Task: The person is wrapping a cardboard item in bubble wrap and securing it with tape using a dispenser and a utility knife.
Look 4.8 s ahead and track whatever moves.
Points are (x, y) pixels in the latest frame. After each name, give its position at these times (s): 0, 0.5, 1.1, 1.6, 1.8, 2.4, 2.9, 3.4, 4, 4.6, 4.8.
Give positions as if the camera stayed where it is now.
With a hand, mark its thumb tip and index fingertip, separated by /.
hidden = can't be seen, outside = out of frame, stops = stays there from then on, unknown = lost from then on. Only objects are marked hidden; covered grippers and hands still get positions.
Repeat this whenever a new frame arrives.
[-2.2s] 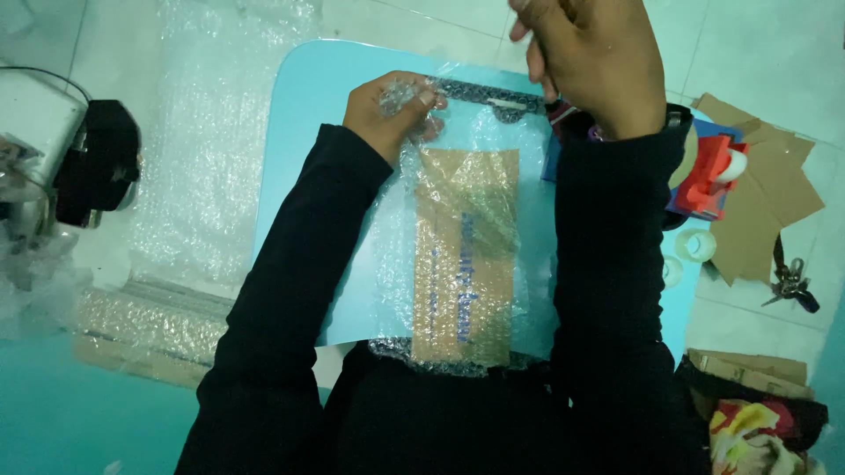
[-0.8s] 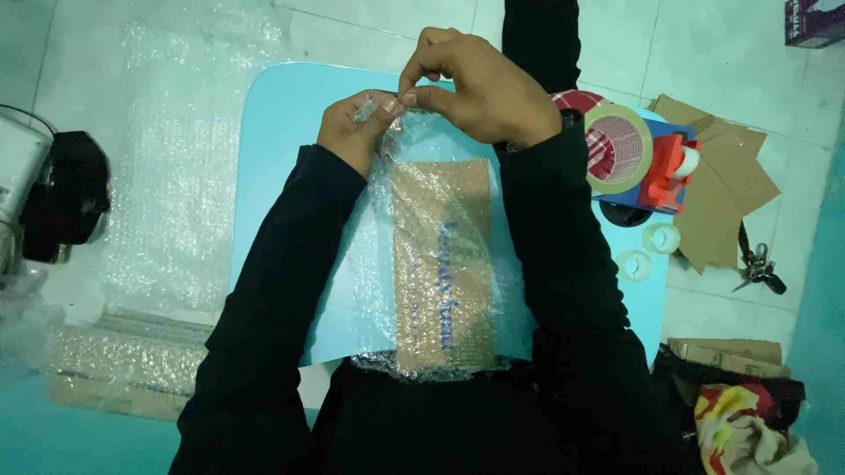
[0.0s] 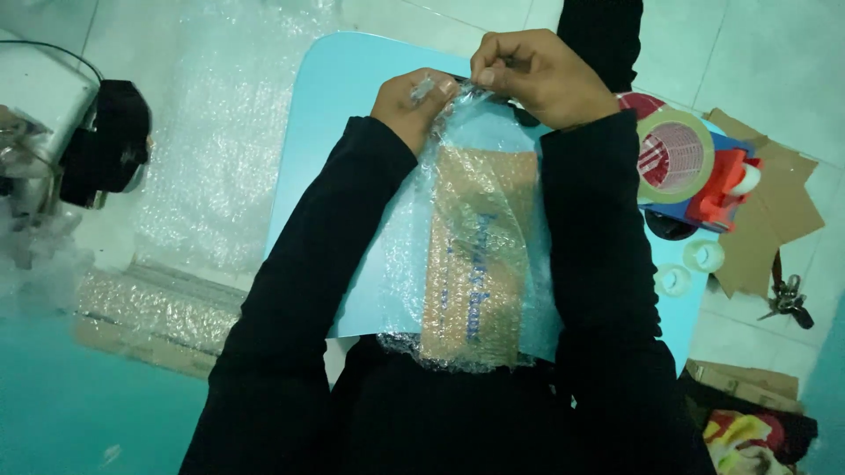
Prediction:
clear bubble wrap sheet: (473, 227) (472, 228) (474, 226) (474, 226) (473, 226) (471, 228) (467, 227) (469, 224) (499, 267) stops
left hand: (448, 87)/(455, 94) (438, 80)/(449, 87) (452, 88)/(449, 82) (446, 89)/(448, 85) (446, 91)/(449, 86) (466, 98)/(463, 94) (459, 96)/(459, 96) (440, 80)/(432, 41) (391, 114)/(389, 50) (552, 375)/(558, 366) (549, 374)/(548, 358)
right hand: (476, 83)/(475, 89) (479, 48)/(490, 10) (471, 74)/(477, 71) (486, 79)/(488, 86) (489, 79)/(494, 88) (491, 80)/(497, 91) (526, 61)/(524, 71) (653, 36)/(690, 4) (753, 309)/(728, 274) (551, 363)/(552, 351) (554, 372)/(540, 366)

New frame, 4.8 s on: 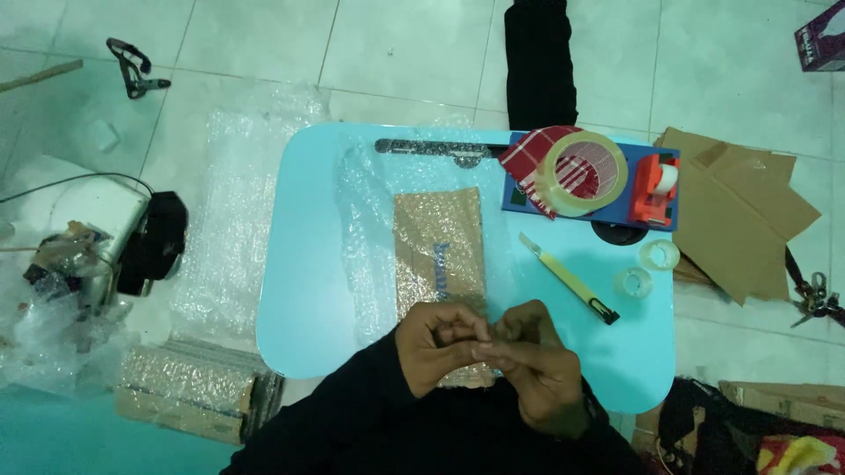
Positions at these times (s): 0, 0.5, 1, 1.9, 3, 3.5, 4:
left hand: (486, 357)/(484, 345) (480, 344)/(482, 337) (477, 351)/(476, 335) (471, 330)/(474, 323) (323, 274)/(321, 262) (251, 242)/(244, 239) (302, 267)/(299, 258)
right hand: (493, 358)/(477, 351) (489, 347)/(477, 352) (492, 345)/(500, 345) (481, 339)/(498, 323) (568, 333)/(590, 337) (612, 336)/(628, 333) (591, 335)/(610, 332)

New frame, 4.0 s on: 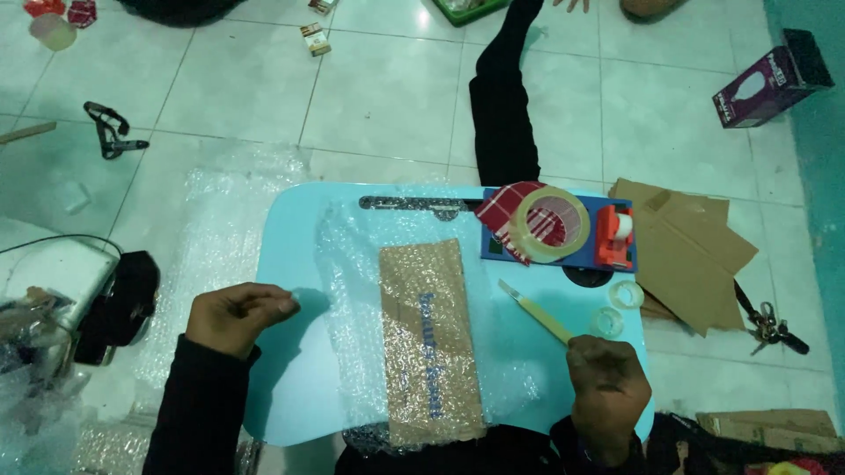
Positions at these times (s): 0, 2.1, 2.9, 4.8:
clear bubble wrap sheet: (420, 317) (420, 317) (414, 300) (487, 275)
left hand: (288, 307)/(285, 298) (48, 346)/(46, 312) (399, 367)/(406, 318) (526, 190)/(545, 167)
right hand: (571, 360)/(588, 355) (564, 358)/(578, 350) (480, 427)/(468, 397) (516, 347)/(513, 334)

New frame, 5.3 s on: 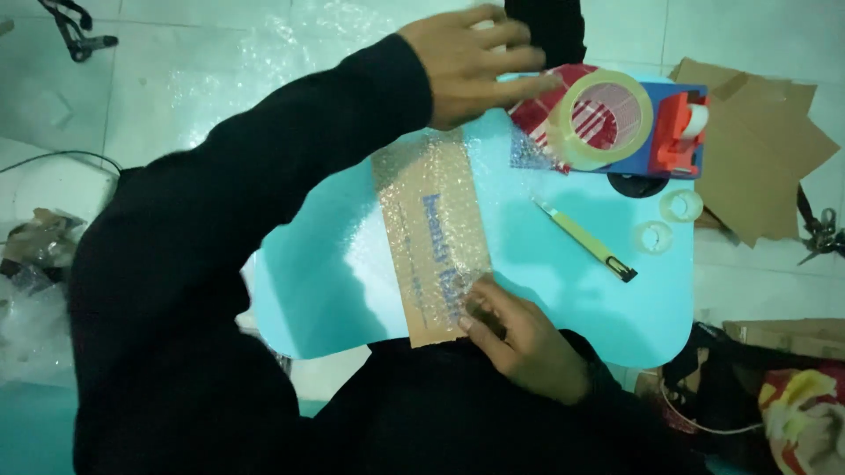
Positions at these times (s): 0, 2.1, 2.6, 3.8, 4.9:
brown "beauty haul" cardboard piece: (434, 237) (585, 250) (426, 215) (419, 208) (425, 243)
clear bubble wrap sheet: (396, 165) (401, 189) (379, 147) (379, 147) (395, 174)
left hand: (500, 90)/(545, 75) (369, 129)/(399, 103) (323, 202)/(337, 185) (332, 193)/(338, 186) (328, 184)/(342, 158)
right hand: (466, 321)/(462, 296) (687, 304)/(688, 229) (503, 184)/(481, 161) (477, 176)/(458, 142) (470, 212)/(462, 184)

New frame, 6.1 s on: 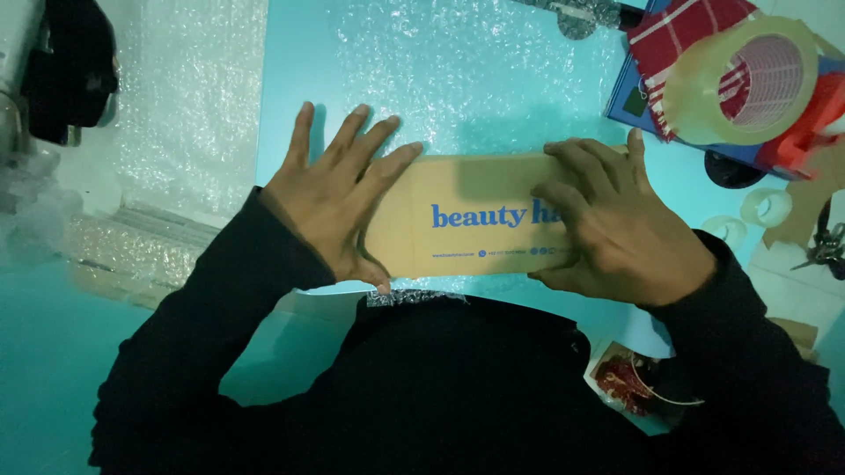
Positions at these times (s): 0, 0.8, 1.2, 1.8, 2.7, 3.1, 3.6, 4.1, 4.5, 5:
brown "beauty haul" cardboard piece: (488, 215) (494, 208) (482, 205) (482, 205) (480, 184) (481, 181) (484, 184) (480, 182) (472, 185) (464, 186)
clear bubble wrap sheet: (469, 125) (469, 125) (469, 125) (465, 126) (480, 113) (474, 108) (482, 106) (468, 100) (467, 103) (459, 103)
left hand: (387, 296)/(410, 144) (383, 302)/(413, 159) (409, 293)/(428, 183) (432, 289)/(422, 280) (386, 232)/(388, 219) (380, 216)/(374, 191) (443, 229)/(447, 155) (412, 177)/(396, 121) (487, 286)/(496, 237) (399, 219)/(394, 137)
right hand: (551, 276)/(541, 184) (553, 266)/(542, 176) (540, 278)/(543, 202) (512, 303)/(519, 275) (514, 232)/(516, 220) (531, 222)/(529, 205) (524, 235)/(515, 226) (489, 250)/(507, 213) (495, 250)/(499, 213) (492, 256)/(496, 211)

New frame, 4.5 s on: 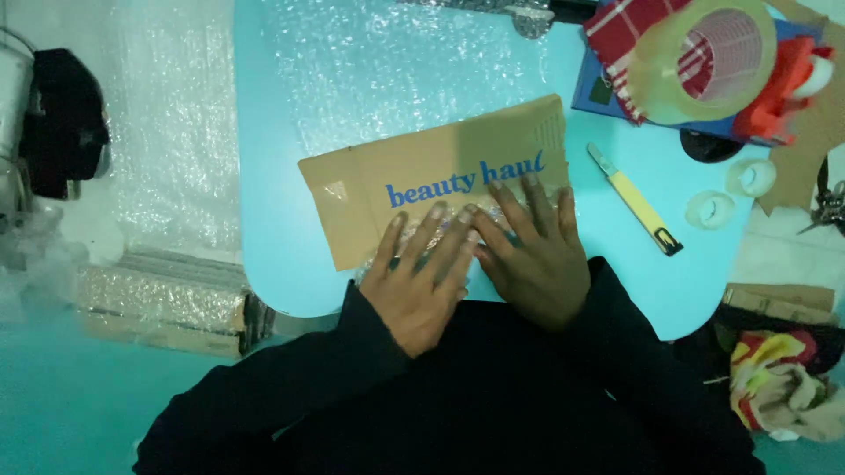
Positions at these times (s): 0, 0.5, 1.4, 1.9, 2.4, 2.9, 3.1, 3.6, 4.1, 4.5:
red tape dispenser: (784, 90) (784, 90) (784, 90) (777, 92) (517, 206) (484, 226) (481, 220) (486, 221) (482, 219) (478, 220)
left hand: (465, 280)/(468, 230) (371, 222)/(357, 143) (467, 287)/(454, 219) (469, 275)/(457, 205) (457, 243)/(452, 184) (467, 241)/(459, 186) (462, 239)/(458, 199) (460, 235)/(462, 199) (462, 235)/(472, 204) (463, 233)/(473, 205)
right hand: (472, 244)/(470, 207) (471, 250)/(469, 205) (662, 183)/(705, 139) (736, 129)/(839, 91) (531, 249)/(573, 198) (495, 257)/(503, 205) (495, 246)/(508, 224) (549, 238)/(560, 243) (537, 217)/(539, 231) (534, 212)/(537, 222)

